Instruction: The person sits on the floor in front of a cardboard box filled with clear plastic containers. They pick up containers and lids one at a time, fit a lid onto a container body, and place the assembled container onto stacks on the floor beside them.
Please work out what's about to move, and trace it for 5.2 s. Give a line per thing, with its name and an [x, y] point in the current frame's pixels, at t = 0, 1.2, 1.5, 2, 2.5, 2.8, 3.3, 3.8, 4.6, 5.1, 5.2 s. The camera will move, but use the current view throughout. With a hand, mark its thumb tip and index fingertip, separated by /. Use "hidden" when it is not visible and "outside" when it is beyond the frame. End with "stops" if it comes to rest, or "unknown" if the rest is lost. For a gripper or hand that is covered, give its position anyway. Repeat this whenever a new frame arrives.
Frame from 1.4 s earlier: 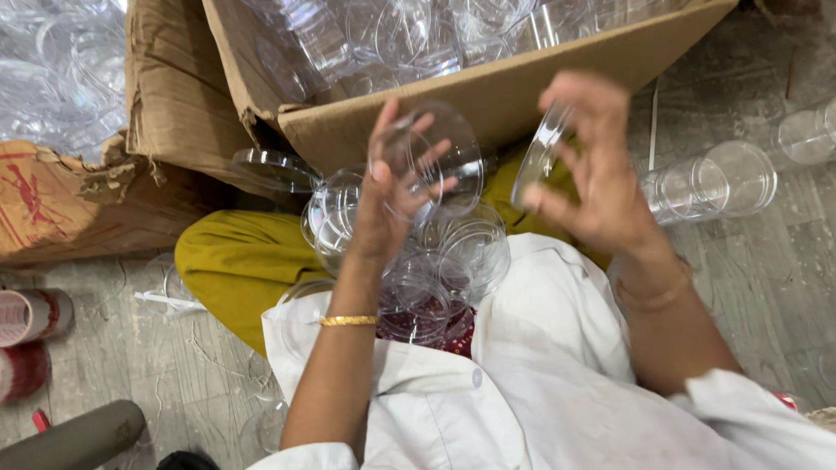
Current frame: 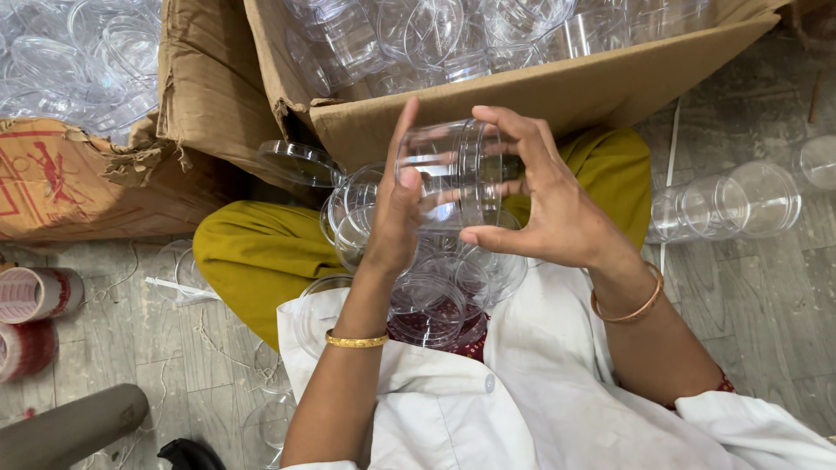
clear plastic container body: [440, 174] [452, 187] [448, 185] [668, 143] [818, 189] [811, 180] stops
clear round plastic lid: [486, 174] [458, 177] [456, 176] [715, 136] outside [832, 175] stops
clear round plastic lid: [300, 163] [300, 163] [300, 163] [304, 162] [339, 168] [388, 158] [473, 202] [520, 208] [578, 161] [556, 190] [557, 192]
clear plastic container body: hidden hidden hidden hidden hidden hidden hidden [441, 16] [502, 150] [495, 163] [498, 162]
left hand: [406, 174]/[409, 103] [379, 174]/[422, 125] [371, 174]/[426, 126] [297, 170]/[294, 128] [342, 178]/[329, 161] [385, 178]/[373, 150] [483, 198]/[475, 171] [435, 72]/[418, 43] [468, 152]/[439, 152] [495, 149]/[453, 121] [507, 160]/[454, 114]
right hand: [464, 241]/[481, 113] [445, 253]/[499, 112] [443, 260]/[455, 168] [658, 194]/[755, 136] [768, 203]/outside [778, 196]/outside [481, 267]/[491, 155] [500, 248]/[532, 137] [561, 209]/[625, 68] [539, 235]/[595, 101] [540, 235]/[595, 103]

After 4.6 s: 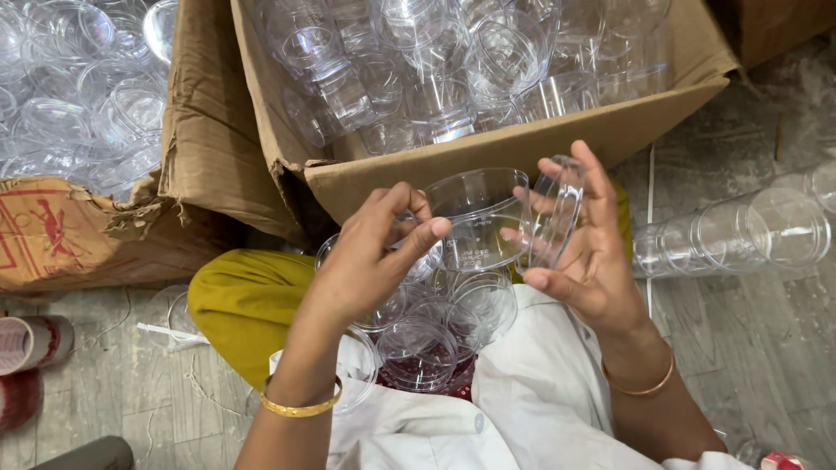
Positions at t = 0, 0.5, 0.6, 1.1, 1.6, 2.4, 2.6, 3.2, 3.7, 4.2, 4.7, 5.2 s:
clear round plastic lid: [554, 215] [535, 239] [536, 239] [545, 233] [509, 238] [514, 252] [515, 253] [510, 276] [510, 280] [517, 228] [505, 215] [510, 217]
clear plastic container body: [478, 219] [474, 230] [476, 230] [479, 222] [471, 241] [476, 248] [472, 247] [469, 270] [471, 277] [491, 255] [497, 254] [502, 253]
left hand: [447, 223]/[422, 219] [472, 218]/[435, 187] [483, 227]/[436, 181] [498, 283]/[445, 164] [480, 296]/[480, 186] [485, 304]/[454, 174] [436, 245]/[450, 177] [448, 254]/[464, 202] [454, 256]/[472, 214] [509, 246]/[487, 175] [464, 203]/[470, 184] [493, 213]/[479, 180]
right hand: [532, 276]/[583, 148] [515, 296]/[560, 173] [516, 295]/[561, 174] [526, 289]/[567, 169] [491, 300]/[514, 176] [487, 308]/[524, 189] [488, 321]/[528, 204] [496, 342]/[520, 236] [497, 349]/[514, 239] [526, 296]/[529, 192] [502, 285]/[539, 207] [540, 289]/[547, 200]

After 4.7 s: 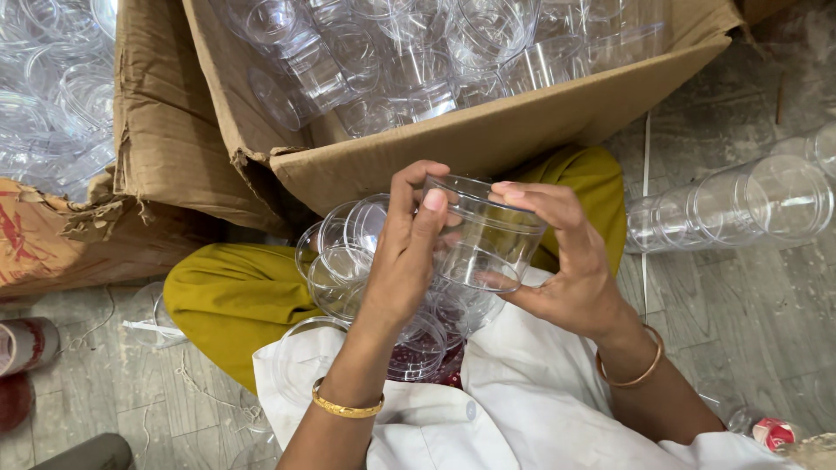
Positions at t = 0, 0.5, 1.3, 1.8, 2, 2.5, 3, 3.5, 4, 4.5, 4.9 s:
clear plastic container body: [771, 200] [771, 200] [771, 200] [771, 200] [771, 200] [771, 200] [794, 190] outside hidden hidden hidden
clear round plastic lid: [789, 196] [789, 196] [789, 196] [789, 196] [789, 196] [789, 196] [810, 187] outside hidden hidden hidden
clear round plastic lid: [485, 202] [489, 205] outside outside outside outside outside hidden hidden hidden hidden
clear plastic container body: [479, 243] [484, 242] [835, 183] outside outside outside outside hidden hidden hidden hidden
stack of clear lidded containers: [690, 217] [690, 217] [690, 217] [690, 217] [690, 217] [690, 217] [704, 213] [781, 188] [783, 173] [778, 165] [778, 165]
left hand: [434, 195]/[442, 172] [463, 208]/[449, 169] [422, 206]/[402, 128] [430, 201]/[412, 127] [428, 200]/[411, 126] [427, 200]/[408, 127] [425, 201]/[407, 126] [428, 189]/[412, 119] [428, 183]/[412, 115] [383, 190]/[386, 179] [380, 192]/[383, 180]
right hand: [479, 283]/[514, 199] [517, 290]/[524, 190] [795, 221]/outside [778, 230]/outside [774, 221]/outside [705, 271]/[726, 288] [633, 221]/[688, 239] [713, 193]/[753, 217] [786, 169]/[774, 181] [667, 117]/[681, 93] [446, 70]/[439, 41]

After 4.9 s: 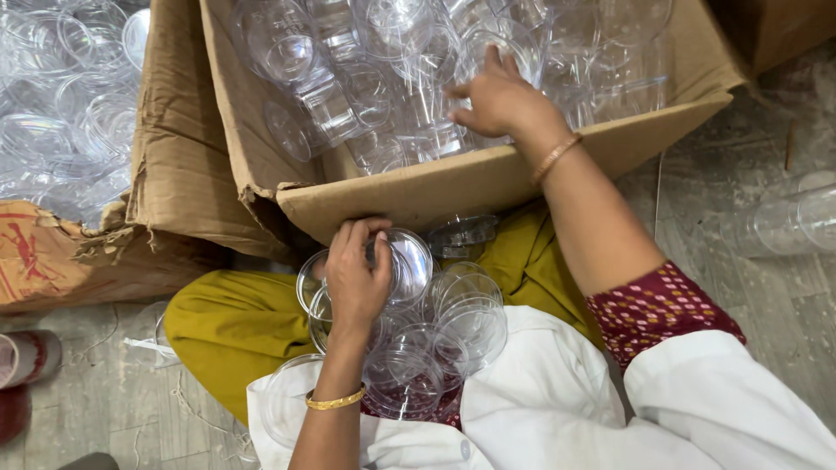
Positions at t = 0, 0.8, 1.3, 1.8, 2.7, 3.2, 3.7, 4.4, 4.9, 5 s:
clear plastic container body: [498, 72] [494, 70] [458, 42] [363, 74] [367, 89] [369, 105] [354, 91] [358, 109] stops
clear round plastic lid: [499, 59] [497, 58] [466, 34] [386, 70] [414, 74] [402, 90] [409, 90] [400, 98] stops
left hand: [381, 236]/[384, 225] [397, 226]/[403, 200] [409, 242]/[414, 212] [354, 90]/[316, 40] [317, 71]/[352, 46] [332, 78]/[345, 51] [334, 107]/[296, 44] [377, 157]/[348, 53] stops
right hand: [451, 119]/[446, 90] [485, 64]/[508, 23] [471, 56]/outside [400, 136]/[416, 34] [395, 137]/[439, 5] [380, 164]/[404, 31] [384, 160]/[398, 24] [386, 174]/[396, 32] [379, 180]/[385, 45] [380, 180]/[384, 47]

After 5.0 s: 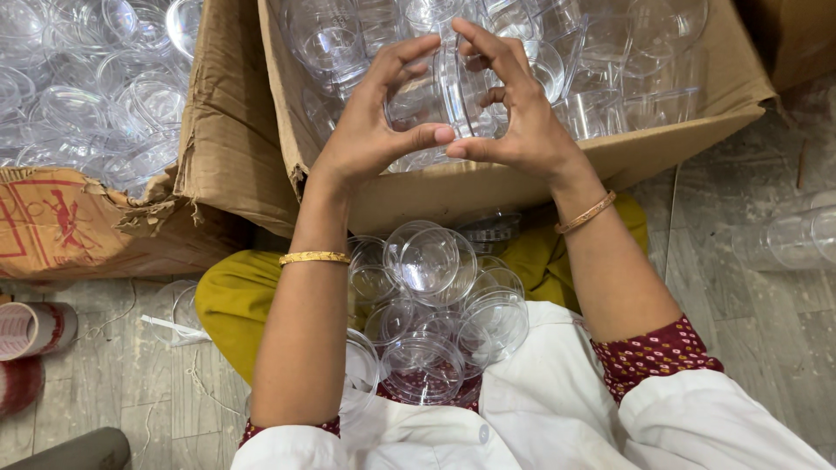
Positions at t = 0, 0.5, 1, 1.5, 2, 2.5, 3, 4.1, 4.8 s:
clear plastic container body: [417, 94] [419, 111] [419, 109] [425, 101] [452, 106] [721, 234] [690, 257] hidden [710, 249]
clear round plastic lid: [457, 86] [460, 108] [464, 107] [439, 67] [472, 85] [731, 228] [703, 254] hidden [726, 247]
left hand: [452, 139]/[436, 39] [450, 149]/[437, 52] [453, 145]/[435, 57] [400, 65]/[376, 12] [424, 99]/[416, 31] [443, 104]/[439, 65] [441, 111]/[440, 90] [450, 117]/[442, 53] [410, 72]/[399, 22]
right hand: [447, 160]/[465, 33] [451, 174]/[467, 50] [446, 168]/[457, 57] [436, 172]/[455, 40] [461, 140]/[468, 69] [696, 228]/[760, 234] [693, 237]/[737, 232] [543, 123]/[543, 55] [465, 314]/[404, 262]

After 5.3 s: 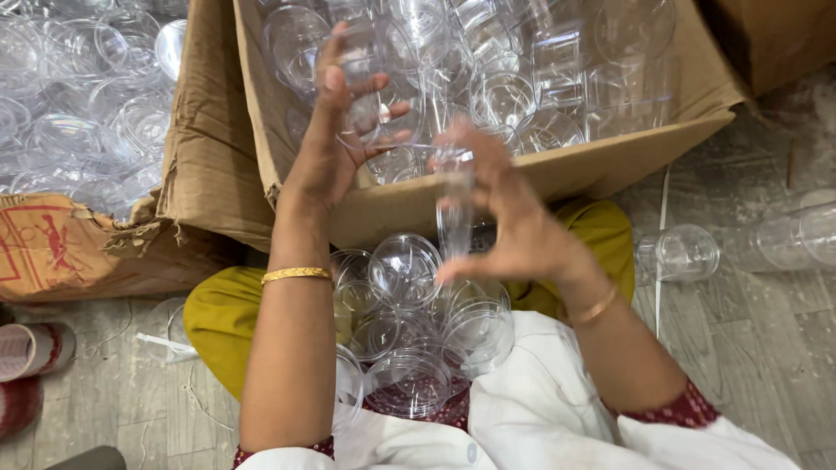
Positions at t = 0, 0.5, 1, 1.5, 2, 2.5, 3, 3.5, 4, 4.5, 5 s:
clear plastic container body: [372, 85] [375, 101] [388, 108] [392, 113] [391, 116] [392, 118] [392, 117] [392, 118] [628, 121] [701, 253] [710, 245]
clear round plastic lid: [453, 206] [439, 108] [436, 102] [427, 106] [430, 109] [431, 112] [430, 113] [424, 113] [676, 126] [713, 252] [726, 242]
left hand: [332, 81]/[337, 29] [344, 79]/[355, 48] [361, 80]/[355, 45] [357, 85]/[365, 63] [362, 88]/[372, 68] [366, 90]/[374, 67] [365, 91]/[373, 69] [373, 98]/[372, 62] [377, 87]/[393, 65] [398, 96]/[415, 81] [393, 92]/[413, 81]
right hand: [443, 282]/[454, 136] [430, 163]/[448, 51] [424, 157]/[445, 36] [415, 161]/[432, 44] [413, 166]/[433, 54] [418, 163]/[444, 47] [407, 172]/[421, 52] [408, 169]/[424, 59] [611, 195]/[719, 89] [685, 266]/[739, 228] [685, 252]/[737, 221]

